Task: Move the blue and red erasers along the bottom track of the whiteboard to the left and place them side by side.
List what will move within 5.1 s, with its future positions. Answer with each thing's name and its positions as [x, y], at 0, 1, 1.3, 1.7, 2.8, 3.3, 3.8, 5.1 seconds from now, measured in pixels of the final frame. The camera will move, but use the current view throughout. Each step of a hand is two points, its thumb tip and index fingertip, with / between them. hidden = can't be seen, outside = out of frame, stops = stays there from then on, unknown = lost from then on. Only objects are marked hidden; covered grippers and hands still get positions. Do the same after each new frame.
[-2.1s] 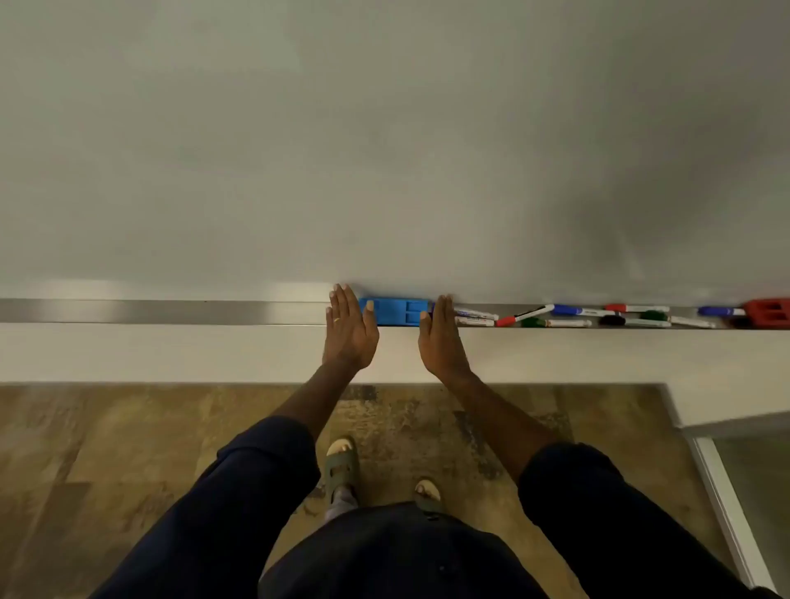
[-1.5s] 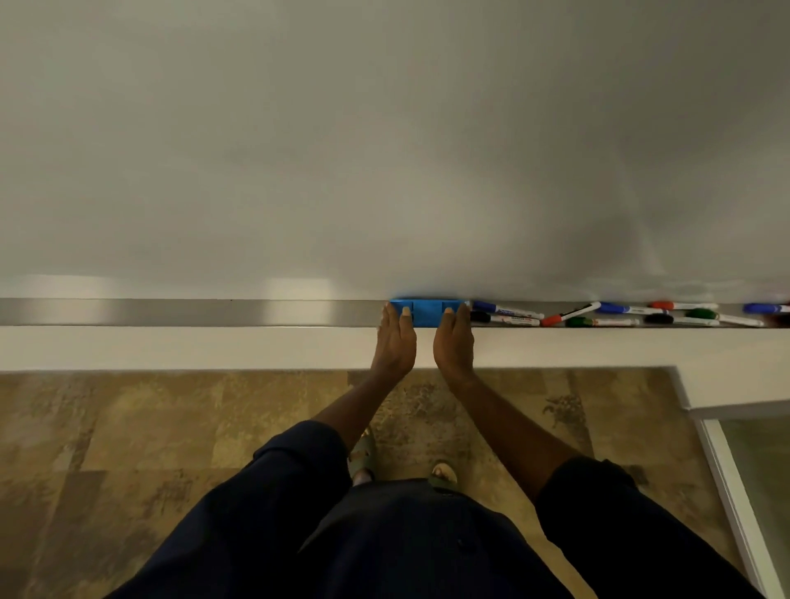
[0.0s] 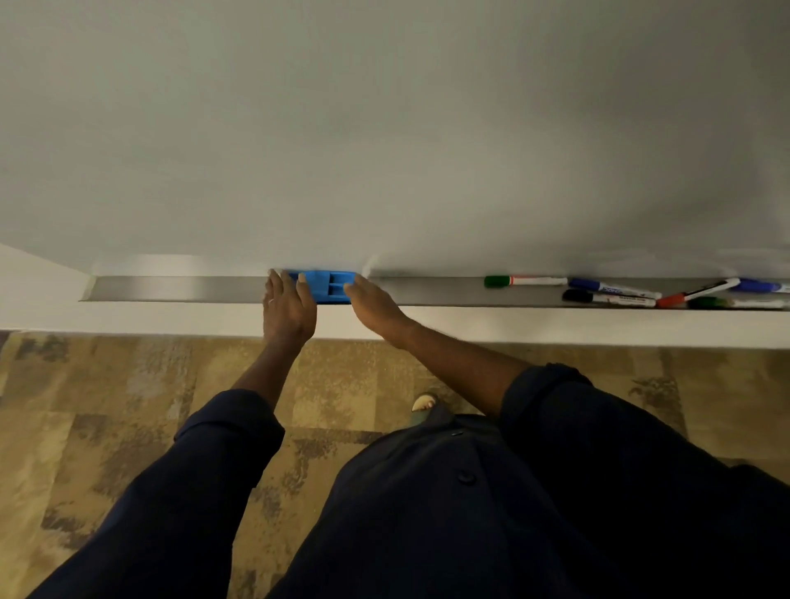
blue eraser: [321, 287] [302, 286] stops
red eraser: outside outside outside outside outside outside outside [781, 298]
left hand: [300, 280]/[284, 275] [544, 333]/[511, 302] [639, 347]/[605, 311] outside/[779, 320] outside unknown
right hand: [350, 286]/[347, 299] [634, 347]/[646, 307] [737, 362]/[763, 331] outside outside outside outside outside

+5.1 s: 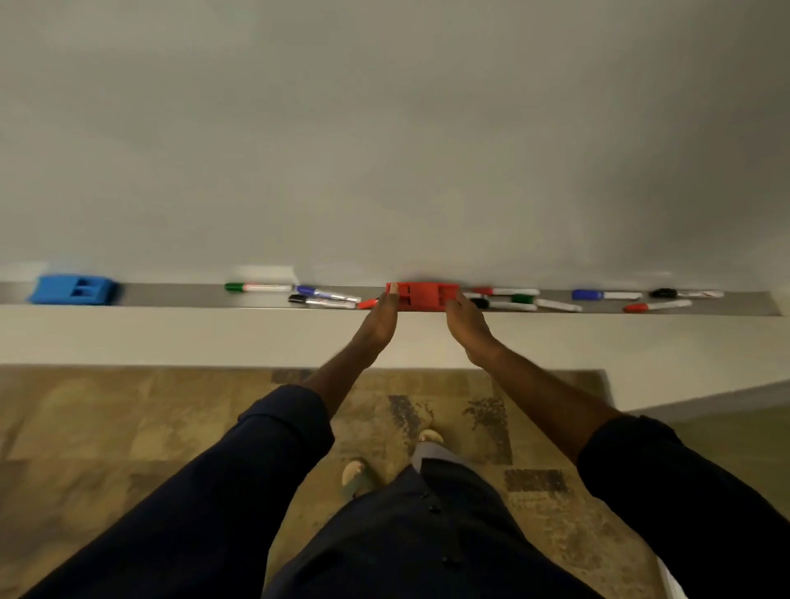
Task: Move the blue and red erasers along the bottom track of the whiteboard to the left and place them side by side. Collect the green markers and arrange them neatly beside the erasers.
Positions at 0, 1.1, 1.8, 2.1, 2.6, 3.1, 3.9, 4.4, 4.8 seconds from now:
red eraser: [422, 296] [189, 291] [153, 293] [139, 293] [135, 295] [128, 296] stops
green marker: [258, 288] [258, 288] [258, 288] [258, 288] [258, 288] [274, 294] [237, 305] [328, 323] [334, 315]
left hand: [395, 284]/[406, 283] [151, 276]/[157, 285] [109, 281]/[88, 278] [100, 284]/[86, 281] [102, 298]/[98, 277] [107, 299]/[100, 277] [242, 314]/[246, 284] [329, 321]/[333, 306] [334, 309]/[339, 305]
right hand: [453, 303]/[445, 298] [199, 287]/[197, 285] [139, 282]/[144, 284] [113, 280]/[131, 279] [125, 286]/[133, 279] [246, 297]/[236, 284] [239, 283]/[233, 267] [429, 307]/[426, 288] [425, 308]/[424, 297]

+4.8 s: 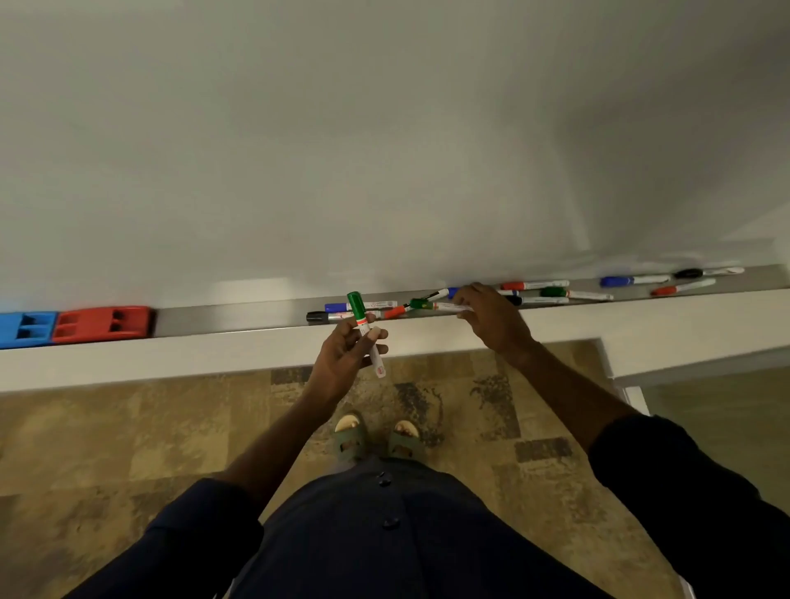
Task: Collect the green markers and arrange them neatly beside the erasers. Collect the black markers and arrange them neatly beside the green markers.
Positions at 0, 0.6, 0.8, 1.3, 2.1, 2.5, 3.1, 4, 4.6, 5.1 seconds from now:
green marker: [367, 333] [434, 316] [451, 310] [487, 308] [469, 304] [366, 320] [230, 323] [207, 327] [195, 330] [195, 330]
green marker: [442, 305] [445, 316] [466, 309] [504, 304] [482, 301] [374, 313] [232, 314] [206, 319] [193, 320] [193, 320]
green marker: [576, 294] [576, 294] [576, 294] [566, 299] [479, 291] [376, 303] [237, 304] [207, 311] [193, 311] [193, 311]
left hand: [373, 331]/[375, 324] [454, 312]/[458, 310] [479, 305]/[479, 300] [520, 298]/[523, 293] [502, 300]/[494, 293] [387, 309]/[385, 302] [224, 307]/[239, 314] [211, 346]/[204, 312] [207, 344]/[200, 312] [217, 350]/[200, 313]
right hand: [461, 315]/[458, 302] [451, 342]/[457, 321] [516, 321]/[514, 306] [603, 306]/[599, 291] [517, 312]/[512, 295] [405, 321]/[404, 307] [242, 315]/[252, 306] [227, 314]/[229, 310] [238, 321]/[233, 310] [330, 316]/[314, 305]

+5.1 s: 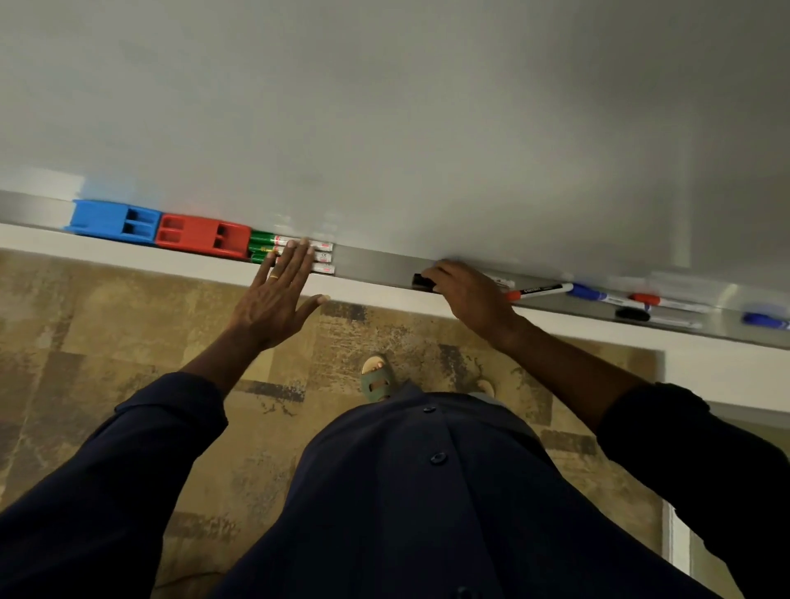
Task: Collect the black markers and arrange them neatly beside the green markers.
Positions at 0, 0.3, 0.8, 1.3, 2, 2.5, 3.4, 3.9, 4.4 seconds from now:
black marker: [447, 287] [432, 280] [445, 278] [541, 313] [693, 322] [692, 342] [693, 343] [690, 335] [628, 314]
black marker: [658, 319] [658, 319] [658, 319] [653, 320] [677, 327] [684, 349] [685, 352] [688, 341] [626, 305]
black marker: outside outside outside outside outside outside outside [782, 320] [626, 295]
left hand: [322, 295]/[308, 249] [320, 292]/[306, 248] [443, 294]/[442, 245] [554, 337]/[556, 315] [722, 341]/[706, 331] [725, 358]/[710, 345] [718, 360]/[714, 340] [718, 357]/[707, 334] [657, 329]/[645, 312]
right hand: [444, 287]/[428, 270] [432, 281]/[405, 253] [447, 284]/[454, 257] [687, 338]/[689, 317] [704, 362]/[701, 345] outside outside outside [688, 314]/[672, 294]

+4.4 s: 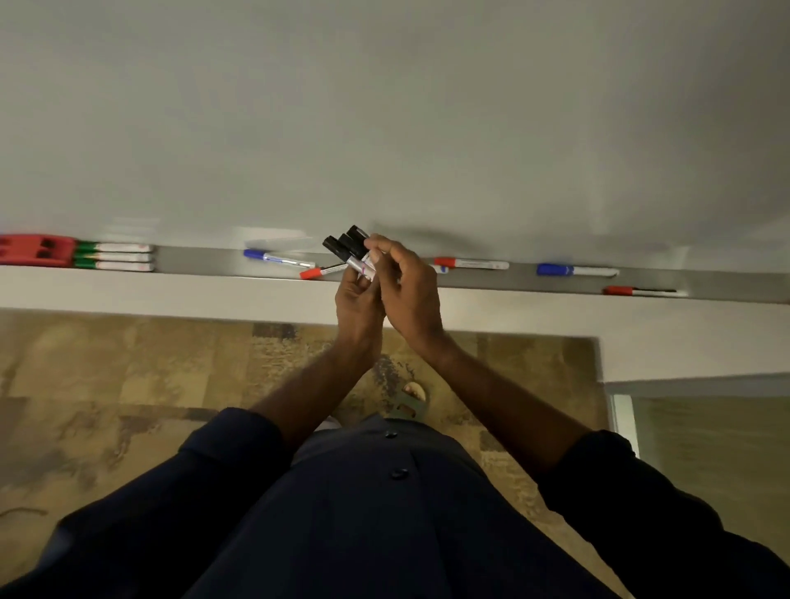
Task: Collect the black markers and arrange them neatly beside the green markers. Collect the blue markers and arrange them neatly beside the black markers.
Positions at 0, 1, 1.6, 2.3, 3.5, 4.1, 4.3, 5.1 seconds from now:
black marker: [354, 262] [188, 270] [181, 267] stops
black marker: [367, 257] [188, 261] [177, 258] [184, 258] stops
black marker: [375, 249] [218, 253] [190, 251] stops
blue marker: [279, 258] [279, 258] [279, 258] [268, 256] [304, 292] [382, 274] [401, 287] [393, 289]
blue marker: [403, 264] [403, 264] [403, 264] [403, 264] [402, 263] [391, 282] [413, 295] [405, 295]
blue marker: [578, 270] [578, 270] [578, 270] [578, 270] [578, 270] [578, 270] [578, 270] [525, 264]
left hand: [383, 272]/[385, 262] [186, 251]/[209, 257] [181, 295]/[185, 254] [188, 289]/[195, 254] [302, 303]/[310, 273] [386, 270]/[396, 267] [414, 276]/[417, 268] [410, 290]/[412, 271]
right hand: [383, 250]/[376, 236] [213, 256]/[228, 252] [209, 258]/[213, 254] [235, 255]/[235, 239] [407, 274]/[398, 252] [390, 286]/[395, 264] [463, 295]/[452, 263] [517, 269]/[514, 253]

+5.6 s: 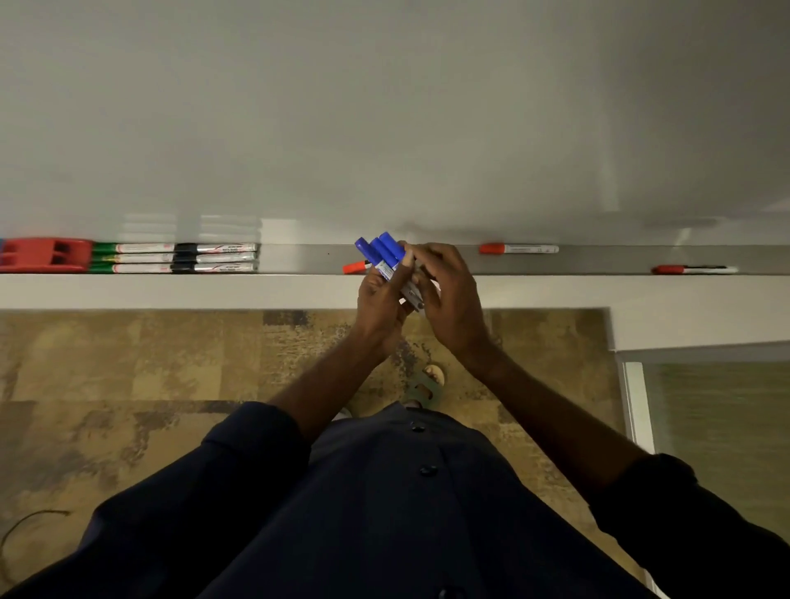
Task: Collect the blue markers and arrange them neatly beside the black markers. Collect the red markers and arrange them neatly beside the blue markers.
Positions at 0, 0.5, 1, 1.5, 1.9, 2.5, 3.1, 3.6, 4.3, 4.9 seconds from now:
blue marker: [385, 269] [307, 283] [303, 268] [292, 267] stops
blue marker: [397, 268] [318, 273] [308, 257] [292, 258] stops
blue marker: [406, 261] [333, 270] [315, 250] [295, 250] stops
red marker: [364, 266] [364, 266] [364, 266] [364, 266] [364, 266] [373, 256] [395, 289] [454, 270] [477, 304] [477, 288]
red marker: [518, 249] [518, 249] [518, 249] [518, 249] [518, 249] [518, 249] [523, 262] [469, 247] [485, 290] [483, 275]
red marker: [694, 269] [694, 269] [694, 269] [694, 269] [694, 269] [694, 269] [694, 269] [694, 269] [666, 272] [481, 266]
left hand: [407, 264]/[418, 258] [314, 261]/[330, 260] [299, 281]/[309, 299] [315, 296]/[302, 252] [312, 298]/[302, 252] [333, 273]/[322, 239] [404, 274]/[412, 265] [470, 268]/[474, 267] [501, 295]/[496, 275] [497, 281]/[497, 268]
right hand: [420, 266]/[415, 243] [348, 283]/[358, 278] [328, 255]/[339, 250] [337, 251]/[333, 253] [346, 259]/[337, 237] [372, 254]/[373, 240] [525, 267]/[512, 249] [471, 235]/[471, 220] [680, 285]/[659, 271] [495, 252]/[501, 236]

